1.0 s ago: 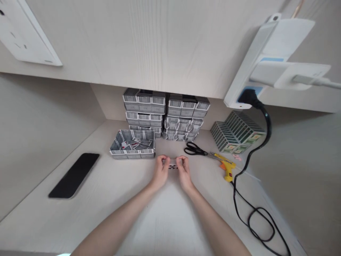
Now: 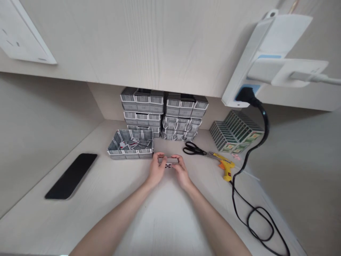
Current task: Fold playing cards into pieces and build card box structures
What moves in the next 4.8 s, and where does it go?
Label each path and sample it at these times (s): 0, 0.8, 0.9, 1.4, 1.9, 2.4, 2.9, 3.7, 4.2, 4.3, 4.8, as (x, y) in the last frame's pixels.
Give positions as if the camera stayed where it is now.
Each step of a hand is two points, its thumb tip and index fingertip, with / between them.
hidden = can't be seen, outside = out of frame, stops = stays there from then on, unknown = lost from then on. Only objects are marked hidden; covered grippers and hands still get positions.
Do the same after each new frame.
deck of playing cards: (170, 163) (170, 158) (170, 158) (169, 156) (165, 153) stops
ten of clubs playing card: hidden (170, 158) (170, 158) (169, 156) (170, 158) (170, 157) (175, 166) (177, 157) (174, 160) stops
black-suit playing card: hidden hidden hidden hidden hidden hidden (170, 156) (170, 161) (168, 161) stops
left hand: (165, 157)/(164, 155) (166, 164)/(162, 150) (166, 165)/(162, 150) (164, 163)/(170, 157) (165, 165)/(171, 163) (163, 159)/(165, 157) (163, 161)/(166, 158) (171, 165)/(170, 167) (170, 162)/(168, 166) (169, 161)/(168, 166) (168, 161)/(168, 162)
right hand: (174, 165)/(172, 158) (174, 159)/(180, 148) (173, 161)/(179, 148) (176, 166)/(167, 161) (176, 164)/(175, 151) (177, 161)/(171, 161) (182, 160)/(180, 159) (180, 160)/(181, 156) (178, 161)/(176, 158) stops

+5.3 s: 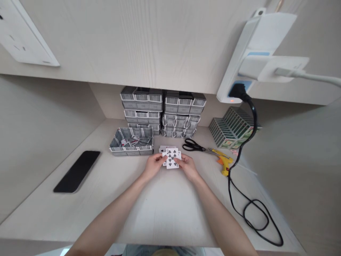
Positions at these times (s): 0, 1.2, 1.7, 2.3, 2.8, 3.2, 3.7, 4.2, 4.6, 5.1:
ten of clubs playing card: (173, 159) (173, 159) (172, 159) (173, 158) (174, 159) (172, 161) (171, 163) (170, 165) stops
black-suit playing card: (166, 159) (166, 159) (166, 159) (167, 158) (181, 157) (179, 159) (179, 160) (177, 162) stops
left hand: (167, 157)/(168, 158) (168, 158)/(168, 158) (168, 158)/(168, 158) (167, 157)/(169, 160) (171, 160)/(172, 160) (170, 161)/(171, 162) (169, 161)/(165, 166) stops
right hand: (175, 160)/(174, 157) (175, 159)/(173, 157) (175, 160)/(173, 157) (176, 159)/(174, 158) (176, 159)/(175, 159) (175, 161)/(175, 164) (174, 163)/(173, 163) (171, 167)/(169, 164) (171, 166)/(171, 165) (169, 169)/(170, 167)

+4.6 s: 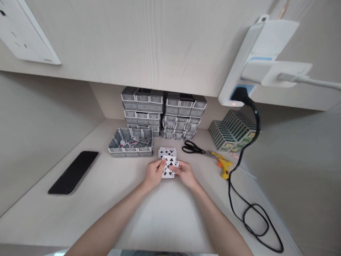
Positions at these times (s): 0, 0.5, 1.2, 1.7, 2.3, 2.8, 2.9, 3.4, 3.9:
ten of clubs playing card: (169, 167) (169, 168) (173, 163) (174, 163) (172, 163) (172, 164) (172, 164) (171, 161) (175, 162)
black-suit playing card: (176, 164) (175, 165) (181, 160) (180, 159) (180, 160) (179, 160) (179, 160) stops
left hand: (165, 161)/(164, 170) (164, 159)/(164, 169) (171, 163)/(167, 168) (172, 165)/(169, 170) (170, 163)/(170, 165) (171, 164)/(168, 167) (171, 164)/(167, 167) (169, 162)/(165, 167) (174, 169)/(172, 172)
right hand: (170, 169)/(170, 168) (168, 171)/(169, 170) (175, 164)/(175, 162) (176, 162)/(176, 164) (175, 164)/(175, 164) (175, 165)/(174, 164) (175, 164)/(174, 164) (178, 161)/(175, 160) (178, 163)/(177, 160)

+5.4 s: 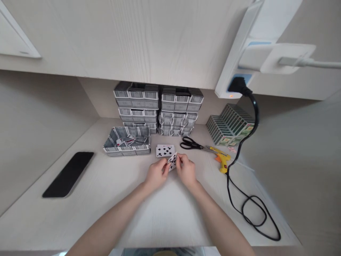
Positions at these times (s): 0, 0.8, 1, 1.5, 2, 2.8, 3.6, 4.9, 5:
left hand: (170, 165)/(167, 169) (168, 163)/(166, 166) (166, 161)/(164, 164) (167, 162)/(165, 166) (168, 162)/(165, 165) (170, 160)/(168, 160) (170, 161)/(170, 162) (165, 156)/(164, 151) (165, 157)/(164, 152)
right hand: (178, 159)/(176, 157) (177, 160)/(175, 159) (176, 160)/(174, 161) (176, 160)/(175, 162) (177, 160)/(175, 161) (181, 153)/(173, 154) (175, 159)/(171, 158) (173, 157)/(173, 149) (173, 157)/(172, 149)

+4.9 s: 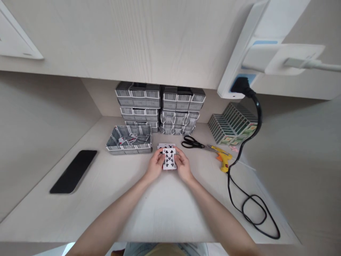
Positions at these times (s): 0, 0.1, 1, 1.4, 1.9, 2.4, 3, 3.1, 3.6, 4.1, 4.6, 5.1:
ten of clubs playing card: (169, 159) (169, 159) (170, 162) (170, 163) (171, 165) (169, 165) (167, 163) (167, 163) (168, 164) (166, 166) (167, 168) (166, 165)
left hand: (166, 155)/(166, 150) (166, 155)/(166, 150) (166, 155)/(165, 155) (165, 157)/(165, 157) (165, 160)/(169, 160) (166, 159)/(171, 159) (167, 156)/(168, 155) (167, 157)/(168, 155) (168, 158)/(169, 156) (168, 158)/(167, 160) (168, 159)/(164, 164) (167, 155)/(165, 156)
right hand: (175, 155)/(174, 148) (175, 156)/(174, 148) (174, 156)/(173, 156) (174, 158)/(173, 157) (174, 158)/(174, 157) (173, 157)/(174, 160) (171, 159)/(172, 159) (170, 159)/(172, 159) (170, 159)/(169, 159) (168, 163)/(168, 162) (168, 163)/(170, 166) (170, 158)/(171, 161)

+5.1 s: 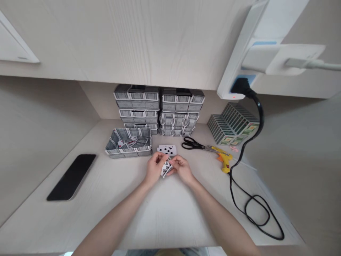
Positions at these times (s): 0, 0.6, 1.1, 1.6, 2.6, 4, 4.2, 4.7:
ten of clubs playing card: (167, 167) (168, 159) stops
right hand: (170, 160)/(172, 163) (177, 155)/(174, 159) (173, 158)/(173, 158) stops

